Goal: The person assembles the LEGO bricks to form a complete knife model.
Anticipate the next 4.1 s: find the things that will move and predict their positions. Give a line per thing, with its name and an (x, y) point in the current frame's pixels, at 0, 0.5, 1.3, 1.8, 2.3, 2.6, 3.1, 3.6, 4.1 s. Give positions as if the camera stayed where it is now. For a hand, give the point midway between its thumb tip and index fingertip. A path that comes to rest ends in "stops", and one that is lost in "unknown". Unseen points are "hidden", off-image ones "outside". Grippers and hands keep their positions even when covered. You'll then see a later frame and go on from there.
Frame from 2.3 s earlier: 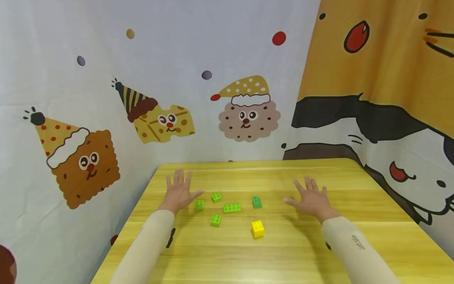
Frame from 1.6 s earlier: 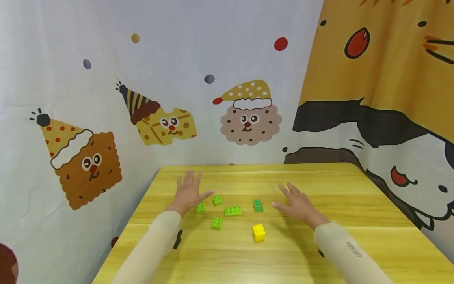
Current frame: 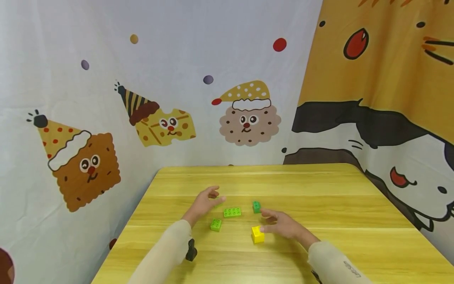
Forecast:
yellow cube brick: (258, 234) (257, 234) (257, 230) (257, 225) (257, 223) stops
left hand: (223, 193) (227, 199) (229, 206) (230, 209) stops
right hand: (261, 220) (260, 230) (257, 232) (258, 226) (258, 225) (258, 224) (258, 223) stops

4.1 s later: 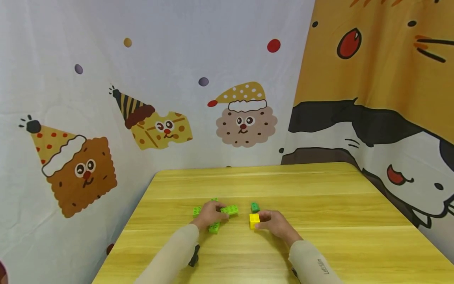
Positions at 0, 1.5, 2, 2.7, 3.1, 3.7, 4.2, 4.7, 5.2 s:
long lime green brick: (229, 210) (241, 207) (247, 210) (253, 216) stops
left hand: (229, 212) (240, 210) (246, 213) (252, 220) stops

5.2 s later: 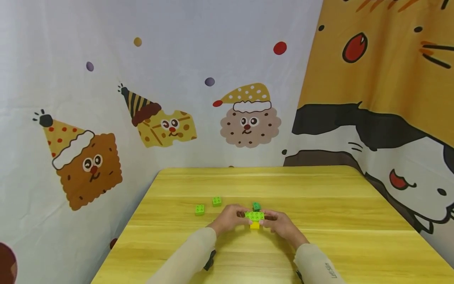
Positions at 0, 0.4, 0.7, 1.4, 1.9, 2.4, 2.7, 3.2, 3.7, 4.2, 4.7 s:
left hand: (254, 219) (253, 217) (252, 217) (250, 217) (249, 217) (249, 217) (248, 214) (235, 205) (224, 207) (218, 213) (217, 216)

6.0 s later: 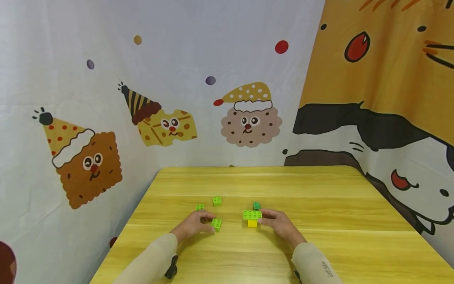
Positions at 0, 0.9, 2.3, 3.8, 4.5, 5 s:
small square lime green brick: (216, 224) (216, 222) (229, 207) (247, 205) (251, 209) (252, 210)
left hand: (217, 225) (217, 224) (230, 209) (247, 206) (253, 211) (254, 212)

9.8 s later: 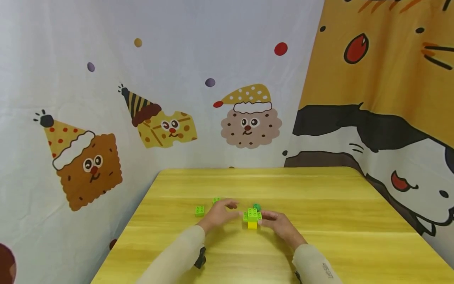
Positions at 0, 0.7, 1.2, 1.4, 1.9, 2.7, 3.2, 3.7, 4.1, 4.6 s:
small square lime green brick: (199, 211) (199, 211) (199, 211) (199, 211) (199, 211) (200, 210) (200, 210) (200, 209) (200, 202) (204, 197)
left hand: (242, 209) (223, 196) (206, 195) (201, 199) (197, 206) (199, 211) (200, 212) (200, 210) (201, 203) (205, 198)

